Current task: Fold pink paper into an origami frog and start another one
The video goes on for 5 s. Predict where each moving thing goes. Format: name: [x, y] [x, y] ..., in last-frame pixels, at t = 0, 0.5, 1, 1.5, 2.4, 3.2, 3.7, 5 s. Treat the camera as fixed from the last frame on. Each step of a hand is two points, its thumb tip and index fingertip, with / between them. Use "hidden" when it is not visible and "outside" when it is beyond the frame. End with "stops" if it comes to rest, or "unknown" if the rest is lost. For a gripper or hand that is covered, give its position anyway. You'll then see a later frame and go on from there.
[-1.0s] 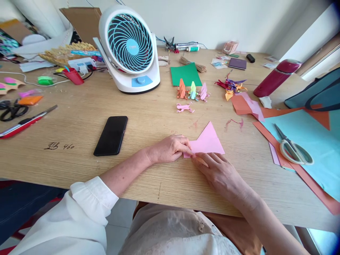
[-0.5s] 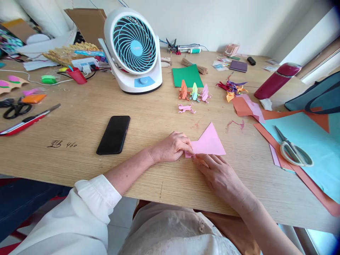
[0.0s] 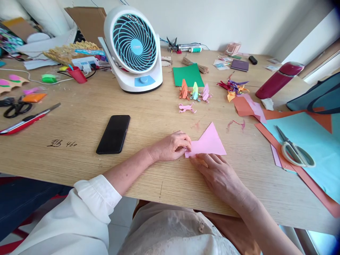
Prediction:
pink paper sheet: [211, 143] [211, 143] [211, 143] [211, 143] [206, 143] [190, 177] [207, 157] [201, 141]
left hand: [185, 148]/[191, 153] [189, 152]/[191, 153] [187, 151]/[190, 152] [185, 151]/[190, 152] [178, 150]/[193, 151] [183, 137]/[188, 137] [189, 113]/[200, 119] [197, 108]/[193, 107]
right hand: [203, 169]/[190, 158] [204, 169]/[191, 160] [203, 170]/[189, 159] [202, 170]/[186, 158] [214, 154]/[206, 146] [193, 211]/[189, 185] [216, 157]/[209, 162] [209, 141]/[206, 156]

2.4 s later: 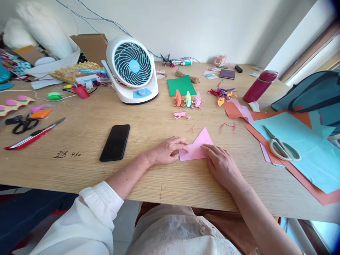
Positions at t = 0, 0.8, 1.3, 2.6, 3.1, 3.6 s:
pink paper sheet: [200, 145] [188, 178] [199, 156] [194, 143] [196, 142] [193, 143]
left hand: [176, 153]/[189, 153] [179, 141]/[184, 141] [181, 119]/[191, 123] [188, 115]/[185, 114] [194, 129]/[193, 129] [196, 128]/[193, 132]
right hand: [208, 155]/[200, 147] [192, 209]/[187, 185] [207, 155]/[202, 161] [201, 142]/[200, 156] [202, 140]/[200, 151] [209, 134]/[202, 147]

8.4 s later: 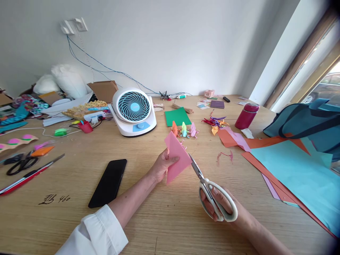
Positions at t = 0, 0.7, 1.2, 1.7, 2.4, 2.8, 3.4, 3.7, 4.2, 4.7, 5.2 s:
pink paper sheet: [178, 157] [181, 160] [185, 164] [185, 164] [185, 164] [185, 165] [183, 164] [183, 164] [186, 167] [186, 168] [188, 171]
left hand: [181, 158]/[179, 148] [184, 162]/[183, 151] [188, 165]/[186, 153] [190, 166]/[186, 155] [190, 166]/[186, 156] [189, 167]/[187, 157] [189, 166]/[186, 155] [188, 166]/[184, 157] [193, 170]/[190, 159] [193, 171]/[190, 160] [196, 174]/[192, 163]

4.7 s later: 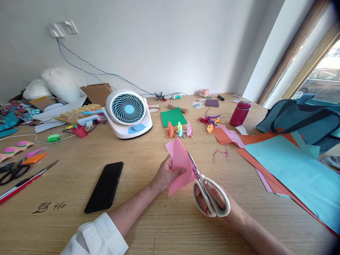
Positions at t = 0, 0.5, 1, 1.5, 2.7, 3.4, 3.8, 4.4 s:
pink paper sheet: [181, 167] [184, 170] [186, 173] hidden [189, 177] [186, 188] stops
left hand: [188, 170]/[185, 159] [191, 173]/[187, 162] [193, 177]/[190, 165] unknown
right hand: [205, 182]/[197, 197] [207, 182]/[196, 194] [207, 181]/[198, 195] [208, 180]/[198, 193] [207, 178]/[200, 193] [205, 183]/[203, 206] stops

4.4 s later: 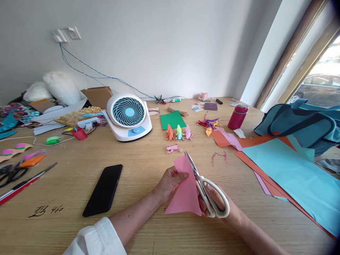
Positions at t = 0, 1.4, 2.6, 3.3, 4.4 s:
pink paper sheet: [185, 191] [183, 184] [183, 182] [180, 182] [185, 181]
white-handled scissors: [205, 188] [216, 170] [220, 172] stops
pink paper strip: hidden hidden [201, 183] [234, 155] [238, 161]
left hand: [189, 175]/[190, 174] [183, 168]/[181, 167] [184, 168]/[181, 163] [182, 166]/[179, 163] [180, 164]/[180, 166]
right hand: [204, 184]/[204, 210] [214, 173]/[214, 176] [205, 179]/[203, 176] [245, 161]/[241, 159] [194, 180]/[195, 186]

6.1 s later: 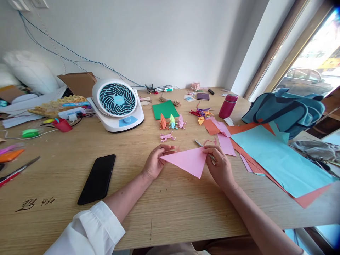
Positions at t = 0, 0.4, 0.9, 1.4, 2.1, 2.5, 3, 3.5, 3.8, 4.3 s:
pink paper sheet: [191, 161] [192, 165] [193, 169] [193, 169] [191, 169] [191, 172] [190, 172] [190, 173] [190, 172] [192, 169]
left hand: [167, 148]/[169, 148] [185, 166]/[185, 159] [194, 187]/[195, 170] [193, 185]/[195, 171] [189, 181]/[195, 171] [188, 179]/[193, 169] [193, 187]/[194, 170] [193, 188]/[195, 170] [193, 188]/[195, 170] [190, 177]/[191, 178]
right hand: [209, 155]/[203, 154] [208, 156]/[202, 155] [205, 158]/[199, 156] [204, 158]/[199, 159] [204, 161]/[197, 160] [204, 164]/[195, 162] [203, 165]/[195, 163] stops

